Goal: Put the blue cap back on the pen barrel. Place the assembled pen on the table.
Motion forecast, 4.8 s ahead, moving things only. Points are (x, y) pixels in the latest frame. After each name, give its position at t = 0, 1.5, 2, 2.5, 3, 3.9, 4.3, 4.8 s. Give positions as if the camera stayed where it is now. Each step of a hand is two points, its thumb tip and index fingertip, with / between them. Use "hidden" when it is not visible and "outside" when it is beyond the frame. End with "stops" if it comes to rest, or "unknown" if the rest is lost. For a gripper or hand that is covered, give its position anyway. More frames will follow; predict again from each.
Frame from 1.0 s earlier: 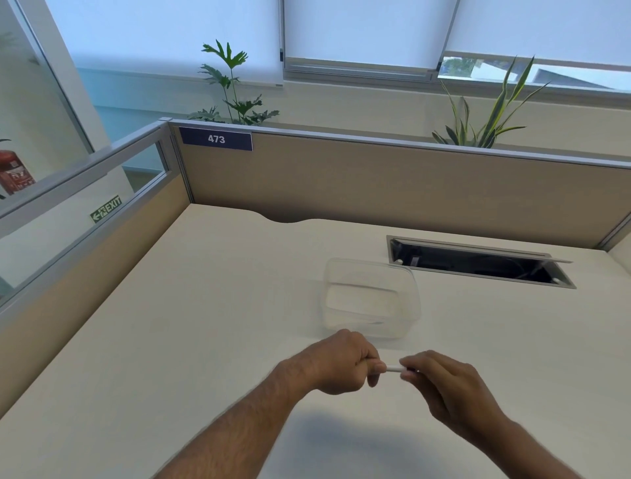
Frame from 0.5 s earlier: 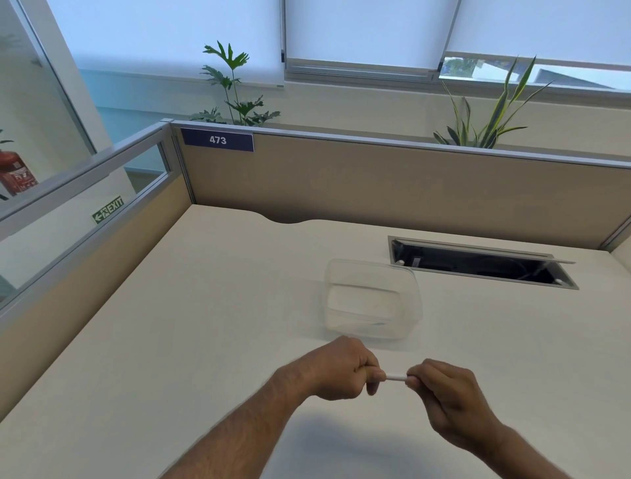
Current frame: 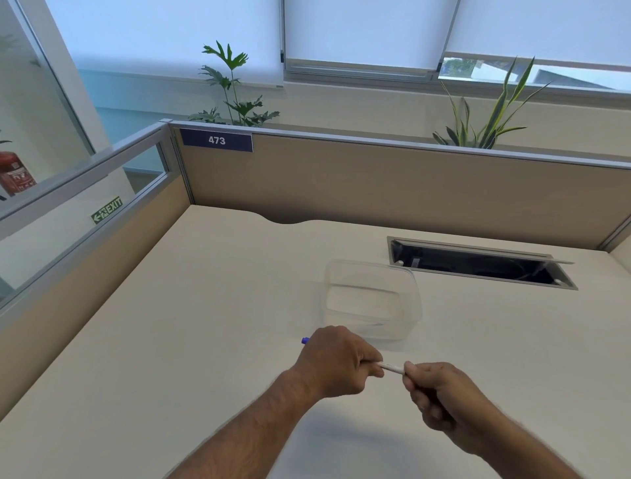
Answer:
white pen with blue cap: (363, 359) (363, 359) (372, 378) (363, 363) (361, 359) (424, 363) (421, 363) (419, 369)
left hand: (379, 364)/(365, 367) (381, 363)/(368, 367) (387, 373)/(376, 393) (383, 364)/(368, 369) (382, 358)/(369, 364) (370, 378)/(344, 334) (348, 395)/(313, 342) (347, 395)/(313, 342)
right hand: (404, 362)/(410, 391) (407, 368)/(408, 394) (415, 379)/(417, 385) (410, 373)/(415, 400) (409, 359)/(401, 380) (450, 306)/(433, 350) (441, 312)/(440, 356) (439, 315)/(439, 361)

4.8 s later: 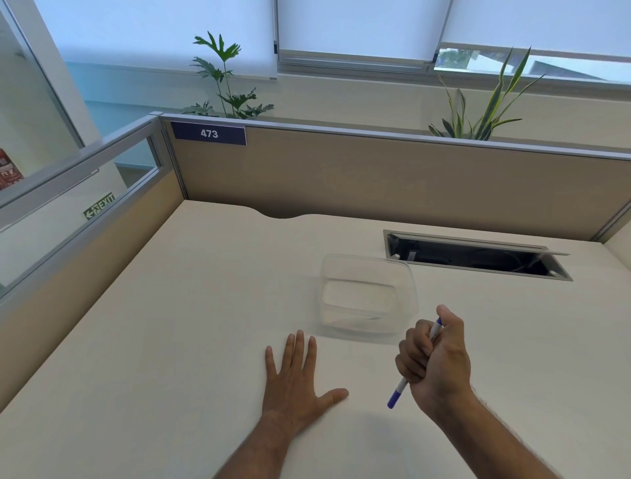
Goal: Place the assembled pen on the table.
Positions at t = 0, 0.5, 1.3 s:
white pen with blue cap: (416, 362) (372, 364) (361, 398)
left hand: (344, 389)/(309, 337) (330, 377)/(309, 336) (327, 379)/(309, 339)
right hand: (436, 309)/(435, 354) (362, 378)/(353, 382) (360, 428)/(354, 429)

